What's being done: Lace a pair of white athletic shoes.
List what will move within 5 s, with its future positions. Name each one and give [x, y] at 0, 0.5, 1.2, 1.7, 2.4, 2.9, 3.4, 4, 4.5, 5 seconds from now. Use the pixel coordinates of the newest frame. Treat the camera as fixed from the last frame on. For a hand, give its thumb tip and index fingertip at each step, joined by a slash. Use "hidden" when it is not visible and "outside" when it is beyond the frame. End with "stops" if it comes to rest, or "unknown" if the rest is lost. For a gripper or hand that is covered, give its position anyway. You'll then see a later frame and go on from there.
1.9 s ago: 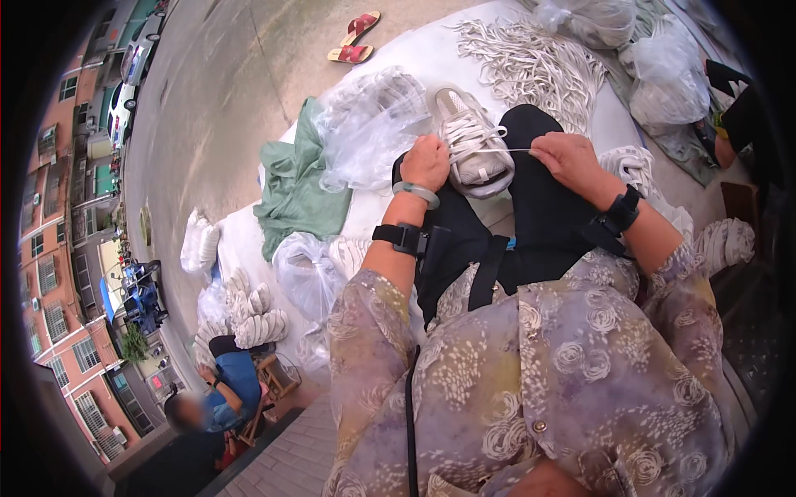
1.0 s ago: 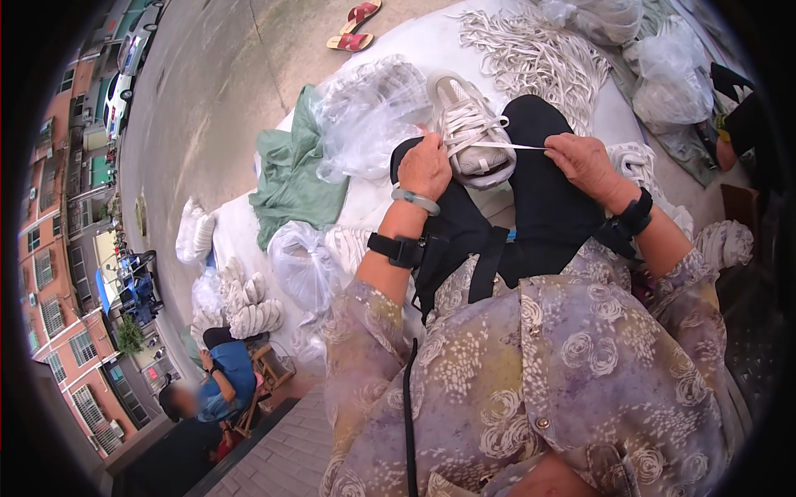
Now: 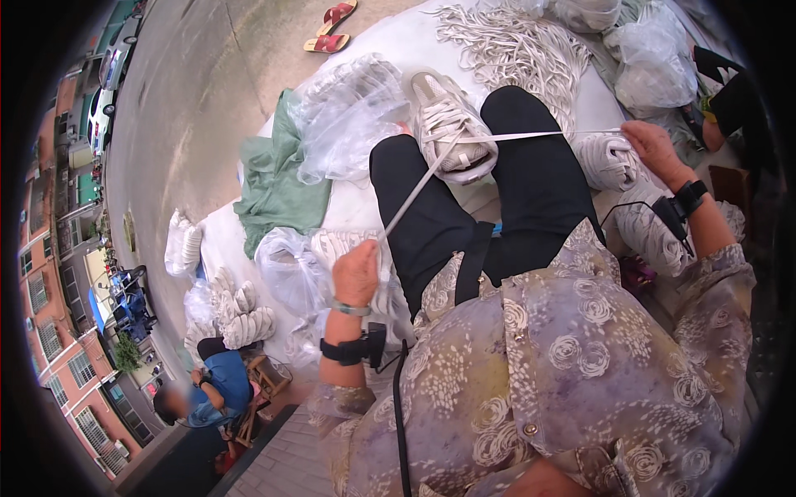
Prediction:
stack of laced white shoe uppers: [453, 128] [453, 128] [452, 124] [454, 125] [455, 125] [452, 123] [452, 120] [452, 120] [446, 113] [451, 111]
white shoelace: [453, 134] [450, 130] [448, 119] [451, 119] [451, 119] [448, 120] [451, 119] [451, 117] [448, 113] [454, 111]
left hand: [374, 249]/[375, 244] [365, 245]/[359, 256] [423, 142]/[424, 148] [419, 153]/[420, 159] [420, 146]/[422, 152] [420, 146]/[414, 151] [415, 138]/[409, 137] [420, 138]/[419, 134] [424, 135]/[420, 129] [432, 132]/[426, 129]
right hand: [630, 135]/[628, 127] [590, 151]/[596, 161] [477, 109]/[472, 114] [483, 114]/[481, 117] [487, 116]/[483, 116] [480, 126]/[483, 123] [483, 134]/[495, 128] [485, 132]/[492, 124] [456, 145]/[444, 143] [452, 144]/[449, 144]

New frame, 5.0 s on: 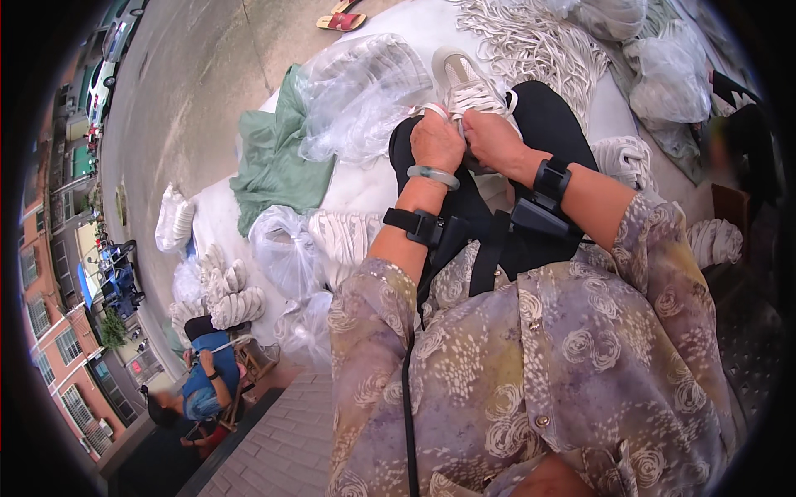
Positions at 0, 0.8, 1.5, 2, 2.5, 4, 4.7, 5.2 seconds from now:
white shoelace: [475, 102] [478, 122] [469, 102] [473, 110] [473, 119] [473, 125] stops
left hand: [451, 120]/[445, 117] [436, 131]/[424, 125] [481, 132]/[480, 125] [463, 143]/[460, 140] [384, 207]/[380, 204] [427, 134]/[419, 137] [433, 165]/[431, 156] [397, 186]/[399, 184]
right hand: [470, 135]/[467, 134] [595, 166]/[601, 163] [492, 132]/[498, 125] [504, 134]/[503, 119] [522, 128]/[516, 123] [539, 110]/[540, 108] [533, 153]/[535, 151] [567, 151]/[570, 148]

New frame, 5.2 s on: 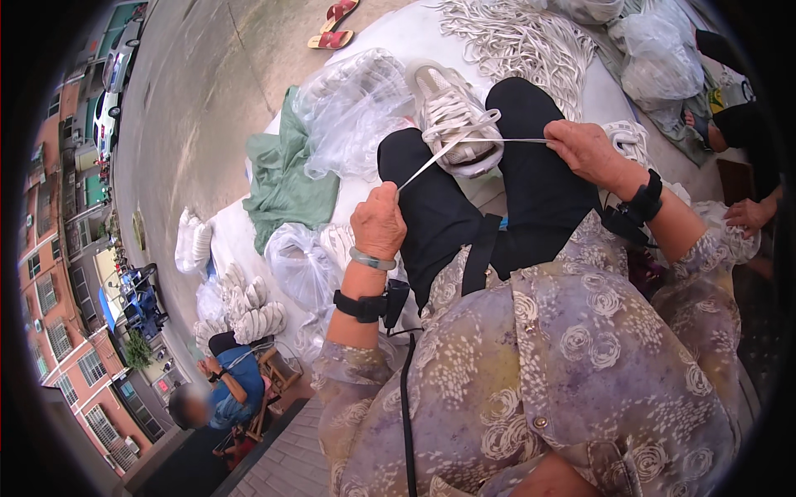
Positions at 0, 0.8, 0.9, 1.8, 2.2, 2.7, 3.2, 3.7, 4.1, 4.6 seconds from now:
stack of laced white shoe uppers: [456, 121] [456, 121] [456, 121] [457, 115] [456, 114] [458, 119] [452, 109] stops
white shoelace: [459, 129] [461, 124] [459, 124] [459, 113] [458, 113] [456, 117] [458, 113] [461, 108] stops
left hand: [391, 197]/[392, 194] [368, 220]/[362, 227] [376, 219]/[369, 226] [474, 153]/[468, 124] [476, 153]/[469, 123] [359, 131]/[360, 129] [432, 139]/[430, 143] [431, 135]/[428, 138] [446, 137]/[438, 135] [433, 134]/[421, 130]
right hand: [555, 143]/[558, 140] [565, 153]/[575, 169] [559, 158]/[570, 173] [492, 111]/[493, 115] [493, 112]/[495, 113] [490, 117]/[502, 113] [465, 150]/[462, 153] [461, 146]/[457, 149] [460, 146]/[453, 150] [449, 142]/[444, 144]

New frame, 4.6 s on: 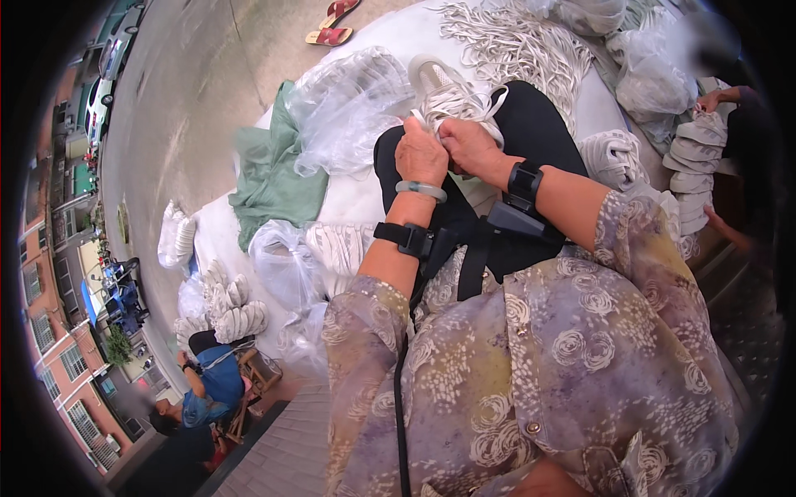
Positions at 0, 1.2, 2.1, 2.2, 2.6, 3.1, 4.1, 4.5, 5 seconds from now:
white shoelace: [458, 106] [455, 114] [452, 116] [451, 118] [454, 120] [455, 117] [483, 100] [460, 106] [460, 105]
left hand: [430, 131]/[418, 127] [460, 143]/[461, 137] [457, 144]/[459, 153] [425, 161]/[424, 170] [417, 179]/[421, 181] [408, 177]/[413, 176] [418, 119]/[419, 123] [445, 126]/[421, 120] [445, 124]/[422, 120]
right hand: [445, 140]/[440, 142] [502, 134]/[500, 124] [486, 140]/[493, 128] [487, 138]/[495, 125] [493, 129]/[500, 119] [490, 132]/[498, 122] [519, 105]/[516, 112] [490, 113]/[495, 111] [487, 128]/[491, 109]

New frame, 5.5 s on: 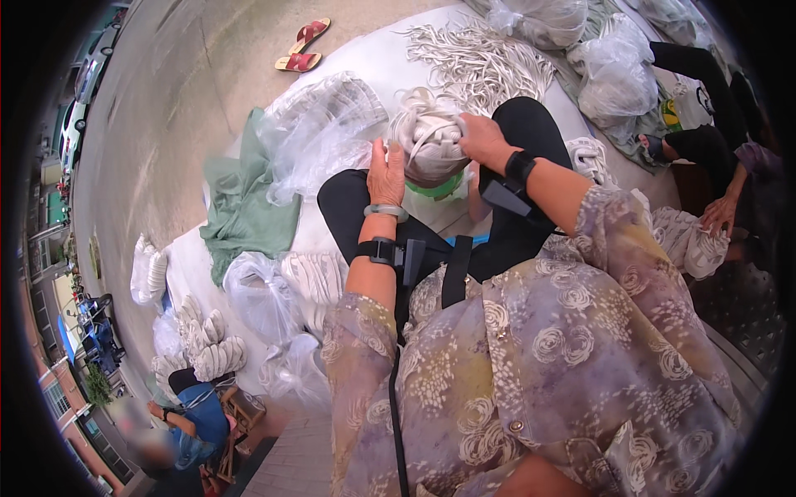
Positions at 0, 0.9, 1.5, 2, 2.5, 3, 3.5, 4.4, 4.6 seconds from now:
stack of laced white shoe uppers: [430, 134] [644, 173] [593, 164] [586, 163] [583, 162] [584, 159] [581, 160] [593, 151] [593, 151]
white shoelace: [433, 127] [664, 166] [602, 161] [598, 158] [594, 154] [592, 155] [593, 152] hidden hidden
stack of unlaced white shoe uppers: [432, 174] [411, 147] [411, 151] [411, 152] [415, 146] [406, 149] [408, 146] [410, 144] [415, 141]
left hand: [397, 144]/[385, 141] [391, 158]/[375, 152] [386, 164]/[371, 155] [387, 165]/[376, 156] [403, 168]/[394, 142] [392, 177]/[391, 153] [403, 191]/[397, 171] [395, 151]/[380, 144] [403, 153]/[388, 143]
right hand: [459, 135]/[458, 124] [649, 193]/[645, 187] [602, 189]/[608, 185] [608, 183]/[612, 178] [600, 178]/[608, 169] [594, 176]/[608, 170] [603, 179]/[606, 170] [592, 114]/[593, 101] [518, 136]/[515, 122]

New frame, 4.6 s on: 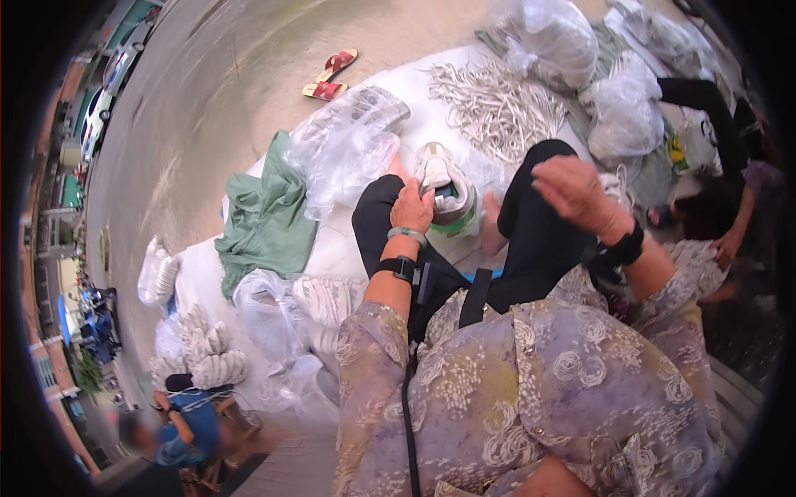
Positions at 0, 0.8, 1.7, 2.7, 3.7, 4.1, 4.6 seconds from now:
stack of unlaced white shoe uppers: [442, 181] [437, 183] [429, 183] [436, 183] [440, 187] [421, 166] [421, 166]
empty clear plastic bag: [346, 168] [346, 168] [346, 168] [346, 168] [340, 165] [344, 134] [335, 122]
left hand: [430, 192]/[415, 181] [433, 187]/[418, 184] [436, 210]/[420, 195] [441, 219]/[426, 208] [345, 179]/[353, 185] [397, 145]/[400, 144] [398, 115]/[397, 115]
right hand: [542, 187]/[542, 174] [519, 236]/[519, 228] [435, 162]/[446, 172] [430, 178]/[450, 164] [439, 151]/[448, 156] [400, 152]/[391, 131] [391, 131]/[388, 120]

